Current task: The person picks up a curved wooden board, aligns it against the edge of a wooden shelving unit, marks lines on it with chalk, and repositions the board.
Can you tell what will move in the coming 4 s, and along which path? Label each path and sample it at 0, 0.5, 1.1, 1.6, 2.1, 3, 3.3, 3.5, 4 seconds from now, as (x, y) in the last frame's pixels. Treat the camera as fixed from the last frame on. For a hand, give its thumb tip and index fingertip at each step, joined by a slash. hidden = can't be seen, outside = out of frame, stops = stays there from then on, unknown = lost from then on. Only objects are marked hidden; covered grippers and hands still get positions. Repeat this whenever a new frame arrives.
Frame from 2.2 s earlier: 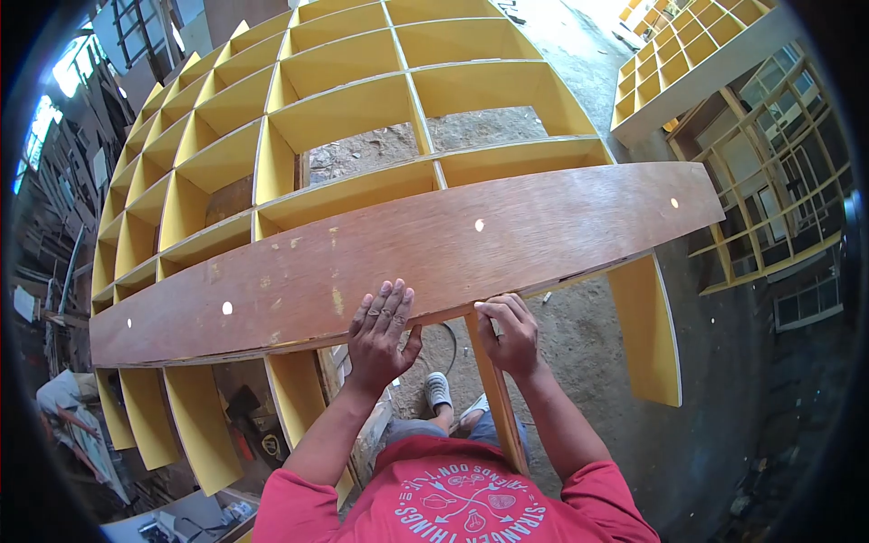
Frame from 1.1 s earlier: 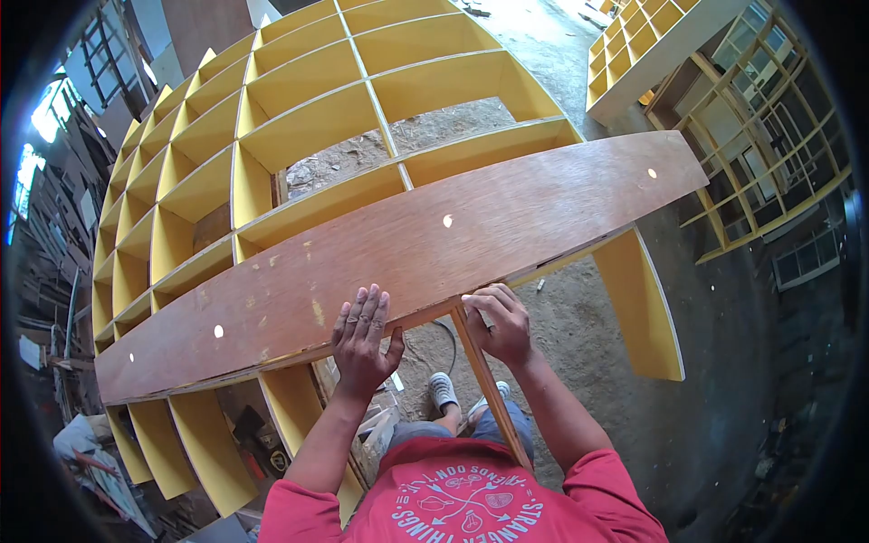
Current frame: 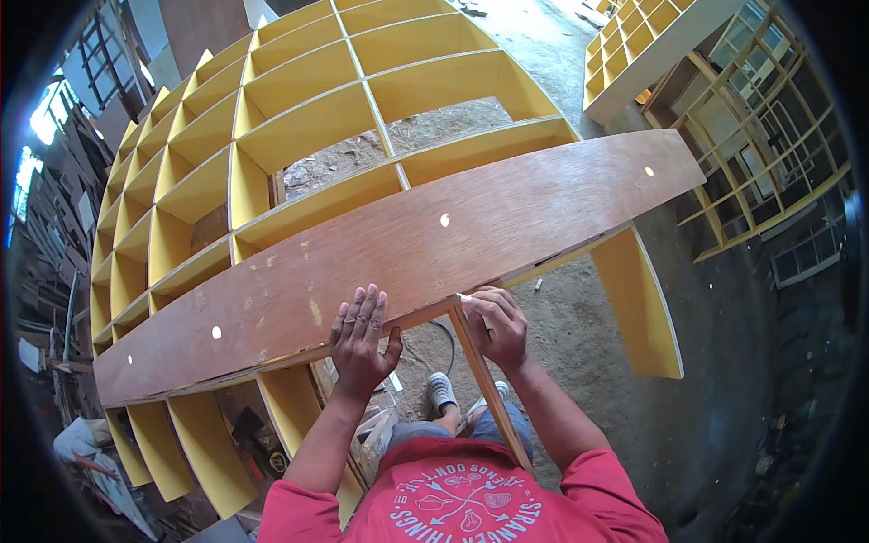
small green marking pencil: (467, 299) (473, 300) (588, 336) (704, 355) (683, 259) (644, 218) stops
right hand: (470, 307)/(469, 300) (478, 307)/(475, 301) (584, 341)/(590, 340) (700, 360)/(706, 359) (685, 266)/(687, 262) (644, 224)/(646, 217) stops

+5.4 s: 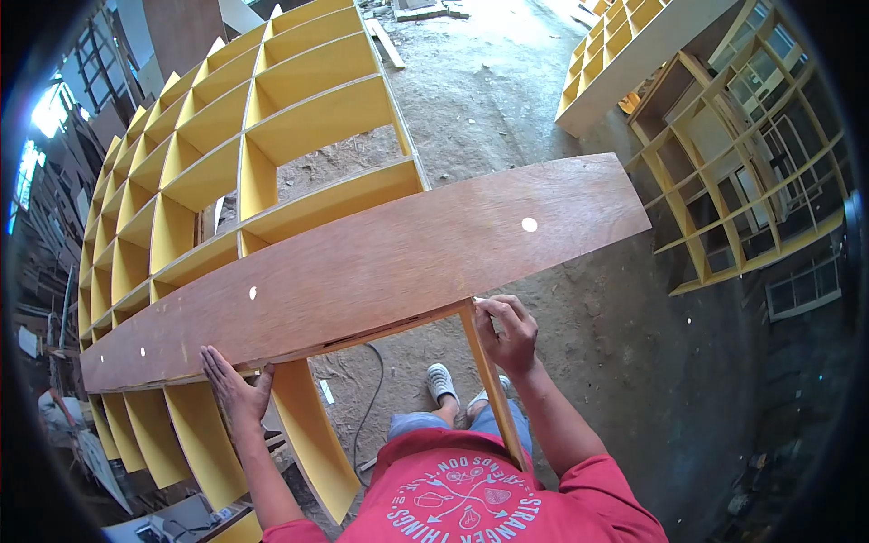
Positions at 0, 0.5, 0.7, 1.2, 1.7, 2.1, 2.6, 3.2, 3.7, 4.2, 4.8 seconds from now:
long plywood board, yellow on one side: (198, 330) (198, 330) (198, 330) (198, 330) (198, 330) (198, 330) (198, 330) (182, 329) (165, 327) (158, 381) (211, 503)
small green marking pencil: (481, 301) (481, 300) (481, 301) (501, 308) (504, 354) (505, 435) (467, 486) (251, 354) (217, 337) (178, 424) outside
right hand: (481, 309)/(482, 302) (482, 308)/(482, 302) (482, 308)/(483, 302) (502, 317)/(503, 312) (486, 389)/(495, 359) (485, 466)/(498, 439) (443, 506)/(454, 489) (257, 386)/(248, 358) (224, 360)/(217, 343) (181, 437)/(187, 430) outside

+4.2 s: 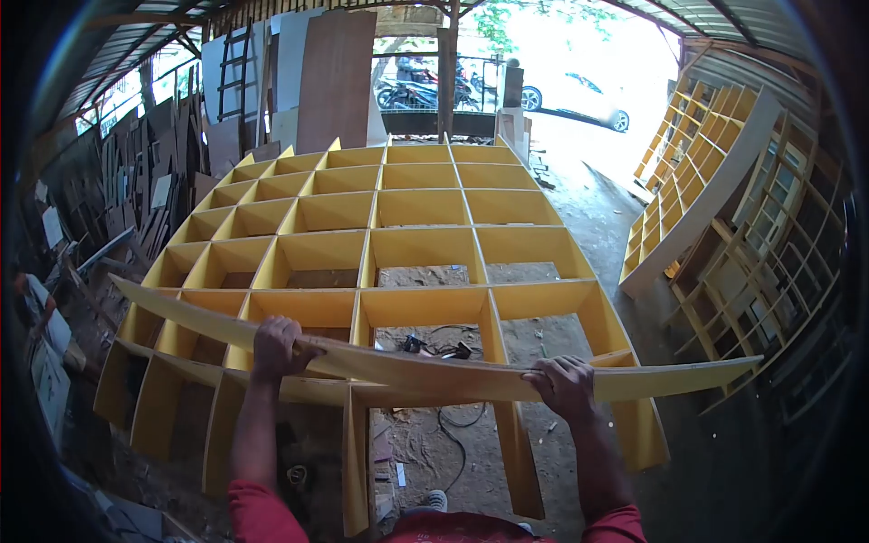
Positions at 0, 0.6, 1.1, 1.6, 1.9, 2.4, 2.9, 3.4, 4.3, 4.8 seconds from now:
long plywood board, yellow on one side: (380, 369) (408, 505) (404, 539) (366, 526) (347, 501) (339, 506) (331, 511) (327, 511) (302, 469) (307, 449)
small green marking pencil: (546, 357) (600, 475) (579, 519) (560, 523) (527, 514) (525, 528) (518, 539) (508, 542) (537, 492) (526, 447)
left hand: (327, 353)/(292, 342) (330, 503)/(274, 494) outside (295, 529)/(245, 523) (273, 501)/(225, 494) (268, 512)/(226, 496) (252, 527)/(234, 498) (256, 532)/(264, 518) (242, 485)/(232, 474) (248, 460)/(229, 432)
right hand: (525, 378)/(540, 369) (578, 505)/(594, 491) (559, 542)/(575, 529) outside/(553, 534) (503, 536)/(522, 523) outside/(517, 537) outside outside (505, 507)/(520, 504) (501, 462)/(510, 458)

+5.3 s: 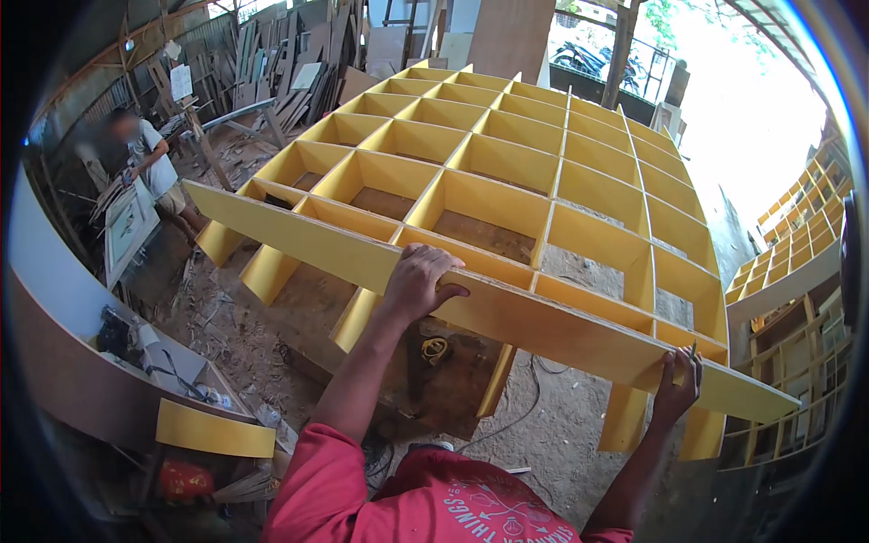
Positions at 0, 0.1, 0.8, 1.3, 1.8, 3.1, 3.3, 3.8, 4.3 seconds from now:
long plywood board, yellow on one side: (496, 311) (496, 312) (501, 313) (503, 321) (502, 326) (515, 336) (520, 336) (533, 342) (495, 331)
small green marking pencil: (694, 350) (693, 351) (694, 353) (693, 367) (690, 381) (688, 391) (688, 391) (688, 394) (684, 407)
left hand: (470, 294)/(458, 266) (468, 294)/(457, 266) (468, 296)/(458, 265) (466, 307)/(455, 281) (464, 315)/(452, 291) (464, 324)/(448, 301) (466, 324)/(448, 302) (469, 329)/(448, 305) (465, 317)/(451, 298)
right hand: (673, 358)/(679, 353) (673, 359)/(679, 354) (671, 362)/(678, 358) (669, 379)/(677, 373) (667, 388)/(675, 382) stops

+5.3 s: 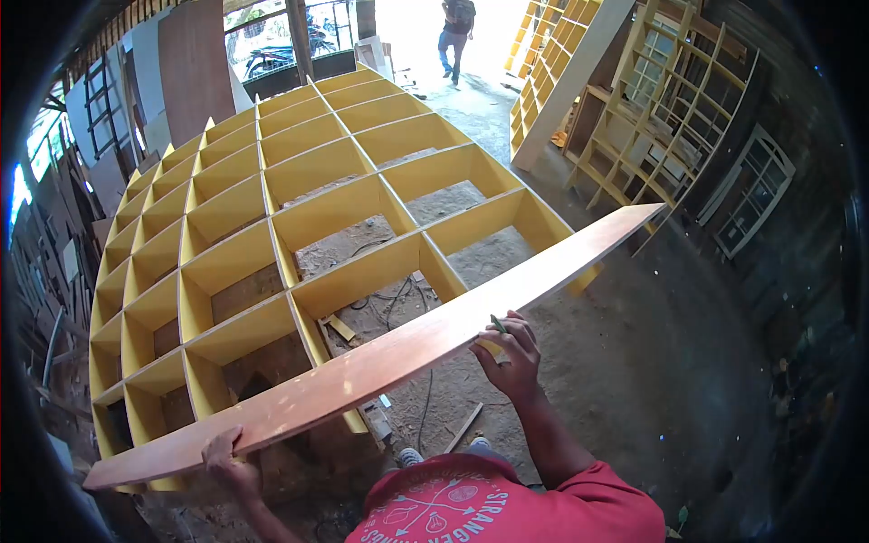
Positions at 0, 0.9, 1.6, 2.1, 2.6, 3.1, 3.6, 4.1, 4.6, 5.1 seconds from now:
long plywood board, yellow on one side: (360, 375) (350, 369) (344, 368) (346, 370) (346, 369) (346, 367) (342, 371) (291, 372) (263, 376) (255, 406)
small green marking pencil: (498, 324) (487, 299) (485, 295) (487, 300) (485, 298) (486, 299) (488, 300) (466, 270) (445, 248) (422, 260)
left hand: (258, 440)/(238, 433) (245, 422)/(211, 403) (248, 420)/(215, 403) (250, 422)/(220, 409) (250, 421)/(219, 408) (251, 422)/(220, 409) (253, 423)/(219, 408) (240, 403)/(205, 381) (212, 393)/(187, 386) (201, 398)/(175, 418)
right hand: (474, 348)/(484, 339) (464, 326)/(475, 314) (459, 322)/(471, 308) (463, 326)/(473, 313) (462, 325)/(472, 311) (462, 325)/(472, 312) (464, 325)/(473, 313) (447, 298)/(452, 286) (423, 289)/(437, 262) (404, 295)/(439, 278)

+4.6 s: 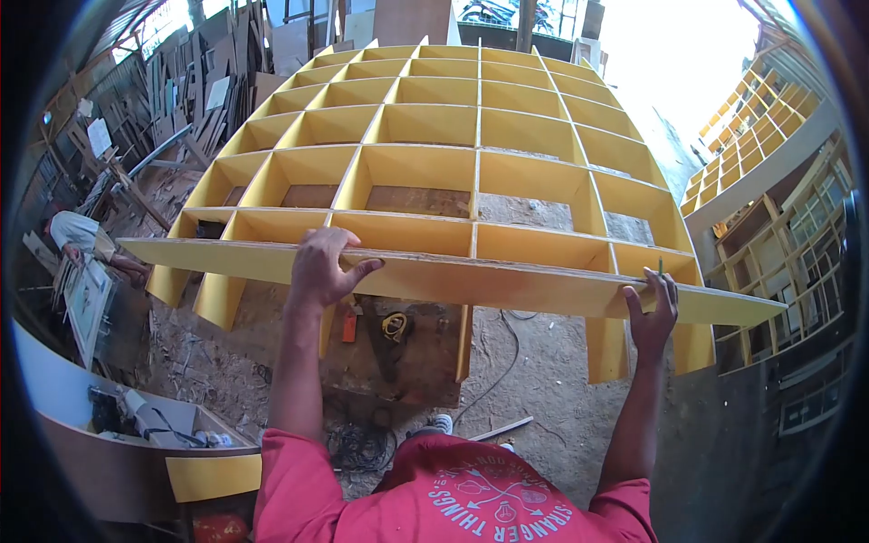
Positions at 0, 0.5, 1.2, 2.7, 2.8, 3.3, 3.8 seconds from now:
long plywood board, yellow on one side: (455, 281) (420, 303) (420, 333) (438, 333) (438, 333) (412, 332) (374, 325)
small green marking pencil: (661, 267) (638, 266) hidden hidden hidden hidden hidden
try square with orange handle: (349, 326) hidden hidden hidden hidden (342, 386) (262, 452)
left hand: (384, 267)/(352, 246) (363, 264)/(311, 267) (348, 309)/(334, 322) (343, 331)/(332, 326) (345, 333)/(334, 328) (346, 395)/(352, 387) (266, 478)/(266, 459)
right hand: (626, 289)/(648, 274) (610, 285)/(639, 288) (544, 297)/(568, 304) stops

